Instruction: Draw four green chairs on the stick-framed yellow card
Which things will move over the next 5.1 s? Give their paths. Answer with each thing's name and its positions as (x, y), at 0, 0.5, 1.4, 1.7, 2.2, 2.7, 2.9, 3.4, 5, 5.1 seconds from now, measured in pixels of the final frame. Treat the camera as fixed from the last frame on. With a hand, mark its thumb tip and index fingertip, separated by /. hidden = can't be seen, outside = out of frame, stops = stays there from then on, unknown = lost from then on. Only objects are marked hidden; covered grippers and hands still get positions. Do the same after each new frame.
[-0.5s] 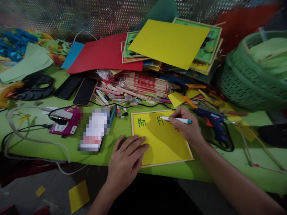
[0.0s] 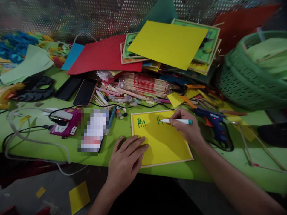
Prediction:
right hand: (170, 120)/(173, 121) (170, 121)/(175, 121) (171, 117)/(171, 115) (168, 118)/(174, 118) (168, 119)/(173, 119) (169, 118)/(174, 119) (170, 118)/(175, 119) (171, 118)/(176, 119) (173, 120)/(178, 121) (174, 120)/(178, 121)

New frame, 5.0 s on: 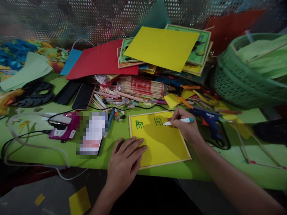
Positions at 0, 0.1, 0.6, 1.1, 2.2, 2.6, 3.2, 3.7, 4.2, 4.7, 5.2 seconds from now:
white marker with green end: (178, 122) (179, 122) (175, 117) (171, 120) (171, 120) (172, 119) (174, 118) (173, 119) (173, 120) (172, 121) (177, 118)
right hand: (171, 121)/(175, 122) (171, 121)/(175, 122) (166, 116)/(170, 115) (163, 119)/(166, 119) (163, 119)/(167, 119) (163, 118)/(168, 118) (166, 119)/(167, 116) (165, 119)/(167, 119) (165, 119)/(167, 120) (164, 121)/(166, 122) (169, 117)/(172, 118)

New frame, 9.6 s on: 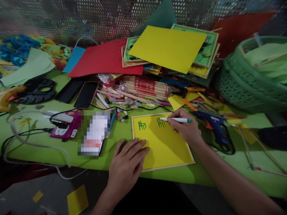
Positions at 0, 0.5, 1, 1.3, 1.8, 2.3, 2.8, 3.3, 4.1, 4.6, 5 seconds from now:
white marker with green end: (175, 119) (178, 120) (176, 121) (175, 122) (177, 120) (175, 121) (176, 121) (175, 120) (175, 121) (178, 119) (188, 115)
right hand: (167, 119)/(171, 120) (169, 119)/(173, 119) (167, 121)/(170, 121) (167, 120)/(171, 121) (169, 119)/(173, 121) (167, 120)/(170, 121) (168, 119)/(172, 121) (167, 120)/(171, 121) (167, 120)/(171, 121) (170, 117)/(174, 119) (180, 114)/(183, 111)

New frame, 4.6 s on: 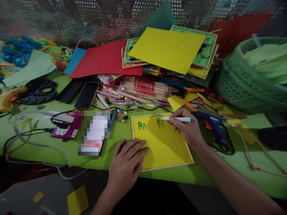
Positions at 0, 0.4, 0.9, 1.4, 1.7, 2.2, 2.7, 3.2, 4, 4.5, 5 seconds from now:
white marker with green end: (178, 119) (187, 116) (196, 116) (200, 114) (201, 115) (205, 117) (197, 114) (204, 106) (190, 111) (192, 110) (188, 135)
stick-framed yellow card with green chair drawings: (161, 140) (161, 140) (159, 142) (162, 138) (163, 141) (161, 139) (158, 142) (163, 127) (168, 138) (167, 137) (164, 134)
left hand: (141, 155)/(150, 150) (140, 155)/(149, 150) (158, 170)/(166, 157) (184, 179)/(186, 155) (163, 144)/(166, 134) (142, 116)/(144, 117) (137, 120)/(142, 118) (149, 107)/(154, 106) (148, 117)/(154, 112) (148, 165)/(151, 159) (150, 165)/(154, 160)
right hand: (169, 118)/(173, 119) (180, 114)/(182, 112) (187, 115)/(190, 112) (195, 112)/(194, 112) (196, 112)/(194, 112) (199, 113)/(199, 112) (197, 110)/(192, 112) (208, 102)/(202, 107) (189, 108)/(184, 108) (191, 108)/(187, 105) (183, 133)/(181, 128)

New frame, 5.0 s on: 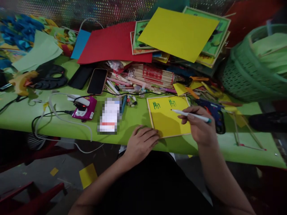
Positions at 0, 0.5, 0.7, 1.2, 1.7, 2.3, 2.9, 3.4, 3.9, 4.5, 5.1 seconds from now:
white marker with green end: (191, 115) (172, 121) (172, 122) (171, 122) (173, 125) (177, 119) (119, 119) (135, 112) (175, 122) (174, 125) (173, 126)
right hand: (187, 114)/(186, 110) (165, 119)/(169, 120) (165, 120)/(169, 122) (164, 120)/(168, 122) (166, 123)/(169, 125) (171, 120)/(167, 114) (121, 127)/(114, 127) (129, 122)/(129, 117) (173, 120)/(171, 118) (165, 124)/(169, 125) (165, 124)/(169, 125)

